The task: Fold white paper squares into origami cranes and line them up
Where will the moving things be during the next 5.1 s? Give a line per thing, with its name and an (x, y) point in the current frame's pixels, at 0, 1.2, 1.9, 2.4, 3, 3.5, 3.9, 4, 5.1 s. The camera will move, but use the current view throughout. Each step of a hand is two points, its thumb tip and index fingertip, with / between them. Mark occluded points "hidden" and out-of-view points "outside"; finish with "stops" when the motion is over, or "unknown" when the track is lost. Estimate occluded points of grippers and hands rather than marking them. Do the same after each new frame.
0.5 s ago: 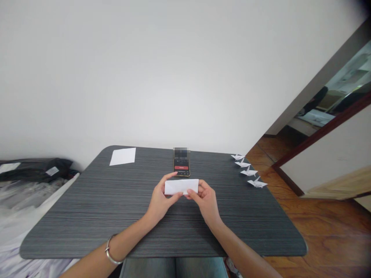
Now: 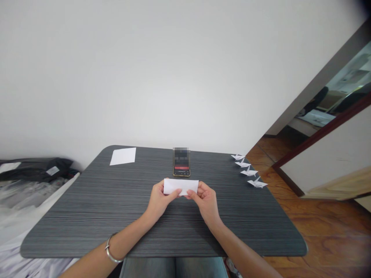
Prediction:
left hand: (182, 190)/(178, 188) (181, 188)/(178, 186) (175, 187)/(172, 187) (171, 186)/(170, 189) (179, 192)/(177, 196) (179, 192)/(175, 197) (181, 193)/(178, 195) (182, 193)/(179, 195) (183, 194)/(180, 199)
right hand: (188, 191)/(189, 187) (190, 188)/(185, 185) (195, 186)/(193, 188) (197, 188)/(193, 188) (192, 192)/(188, 193) (194, 191)/(189, 196) (192, 190)/(186, 193) (192, 190)/(186, 192) (183, 198)/(181, 202)

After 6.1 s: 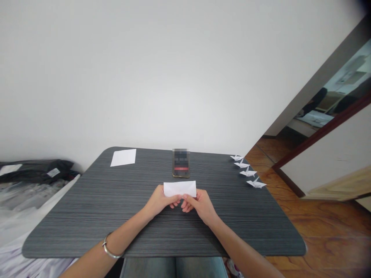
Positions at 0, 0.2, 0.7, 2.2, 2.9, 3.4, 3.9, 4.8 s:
white origami paper: (180, 189) (180, 189) (187, 184) (180, 186) (180, 185) (180, 189) (183, 189) (181, 186)
left hand: (182, 196)/(180, 199) (182, 199)/(181, 200) (175, 191)/(173, 194) (177, 190)/(175, 196) (175, 190)/(173, 196) (178, 196)/(179, 187) (177, 191)/(180, 186) (171, 183)/(174, 184)
right hand: (182, 194)/(182, 202) (183, 194)/(183, 204) (188, 189)/(188, 198) (185, 194)/(185, 197) (197, 186)/(194, 179) (189, 193)/(184, 188) (190, 194)/(182, 188) (193, 187)/(193, 192)

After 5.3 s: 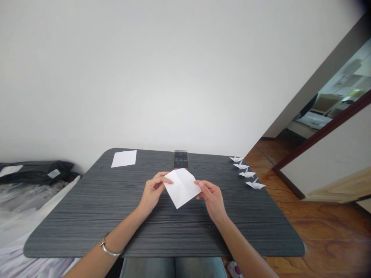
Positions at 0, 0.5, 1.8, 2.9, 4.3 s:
white origami paper: (181, 187) (182, 183) (182, 198) (178, 201) (182, 195)
left hand: (170, 182)/(172, 184) (177, 190)/(177, 176) (183, 196)/(181, 192) (177, 186)/(180, 193) (181, 192)/(178, 198)
right hand: (199, 184)/(195, 183) (193, 189)/(195, 175) (184, 195)/(192, 204) (183, 197)/(185, 204) (185, 192)/(185, 200)

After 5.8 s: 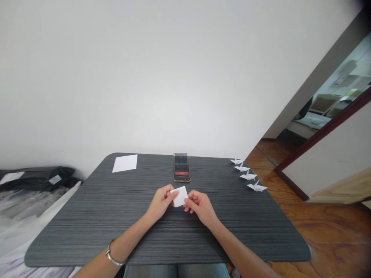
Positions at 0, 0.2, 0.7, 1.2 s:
left hand: (180, 192)/(175, 199) (184, 199)/(178, 201) (182, 199)/(179, 198) (181, 195)/(175, 191)
right hand: (184, 199)/(186, 203) (189, 193)/(190, 197) (186, 201)/(186, 199) (186, 199)/(188, 199)

